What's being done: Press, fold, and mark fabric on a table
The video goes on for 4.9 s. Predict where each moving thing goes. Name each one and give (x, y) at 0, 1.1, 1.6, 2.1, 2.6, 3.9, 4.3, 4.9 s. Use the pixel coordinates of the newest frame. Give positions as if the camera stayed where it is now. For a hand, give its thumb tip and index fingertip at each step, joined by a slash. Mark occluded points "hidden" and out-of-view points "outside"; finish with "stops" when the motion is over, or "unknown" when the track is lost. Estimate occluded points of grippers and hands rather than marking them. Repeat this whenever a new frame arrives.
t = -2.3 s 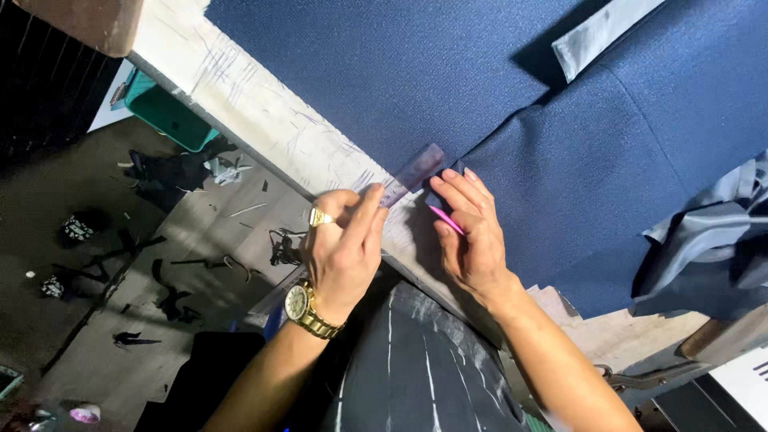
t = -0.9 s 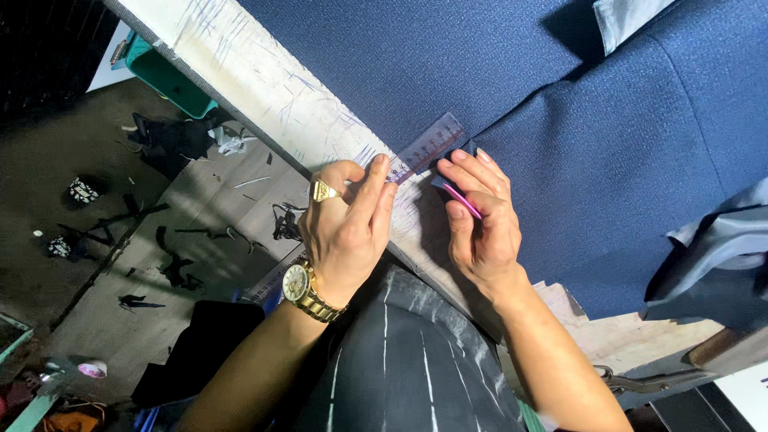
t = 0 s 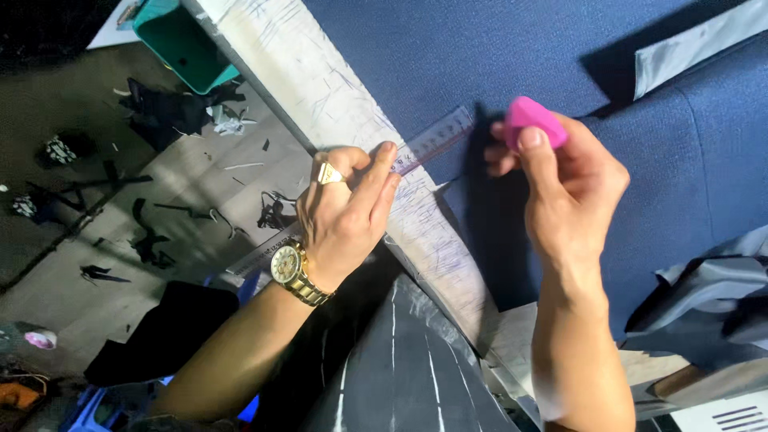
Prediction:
clear plastic ruler: (408, 156) (409, 157) outside outside outside outside outside (311, 56)
pink tailor's chalk: (534, 124) (487, 115) (480, 38) outside outside (503, 37) (492, 218) (449, 239)
left hand: (391, 172)/(390, 145) (391, 172)/(390, 147) (249, 13)/outside (255, 8)/outside outside outside unknown
right hand: (530, 132)/(521, 113) (487, 127)/(494, 119) (478, 43)/(482, 49) outside outside (501, 38)/(504, 53) (482, 226)/(482, 221) (441, 247)/(442, 234)

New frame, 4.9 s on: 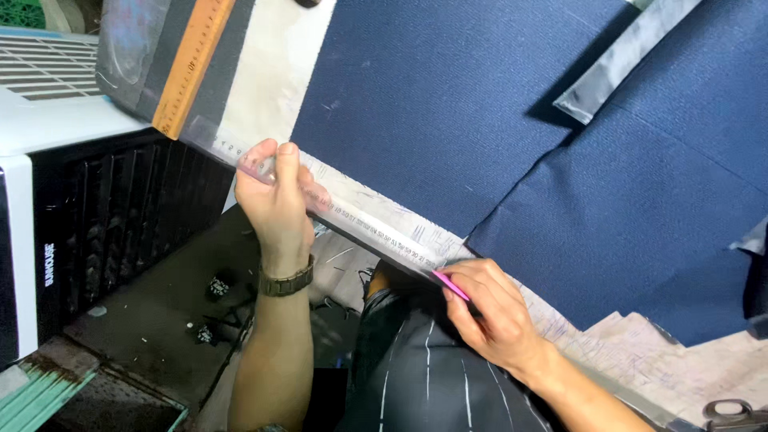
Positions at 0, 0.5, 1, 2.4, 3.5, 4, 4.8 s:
clear plastic ruler: (322, 204) (339, 148) (365, 142) (375, 150) (370, 141) stops
pink tailor's chalk: (452, 286) (461, 301) (456, 253) (470, 251) stops
left hand: (285, 148)/(276, 146) (303, 130)/(241, 121) (382, 169)/(354, 130) (395, 171)/(344, 133) stops
right hand: (447, 293)/(447, 283) (456, 307)/(457, 298) (458, 254)/(462, 257) (467, 251)/(470, 250) stops

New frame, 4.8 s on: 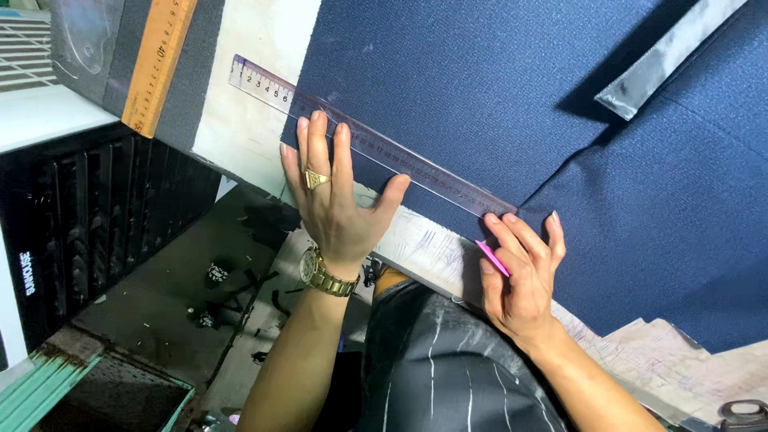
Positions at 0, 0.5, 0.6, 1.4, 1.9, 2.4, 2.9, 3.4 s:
clear plastic ruler: (372, 143) (369, 142) (368, 145) (348, 154) (355, 151) (360, 148) (350, 163) (217, 192)
pink tailor's chalk: (492, 258) (492, 258) (491, 258) (283, 88) (295, 98) (477, 200) (531, 211) hidden
left hand: (405, 171)/(344, 127) (439, 180)/(342, 127) (437, 182)/(341, 128) (414, 191)/(341, 148) (416, 190)/(343, 154) (431, 187)/(336, 131) (411, 192)/(352, 142) (261, 206)/(218, 163)
right hand: (488, 261)/(495, 258) (490, 262)/(494, 258) (491, 262)/(493, 261) (284, 99)/(277, 74) (304, 110)/(293, 94) (481, 215)/(476, 200) (534, 228)/(550, 218) unknown

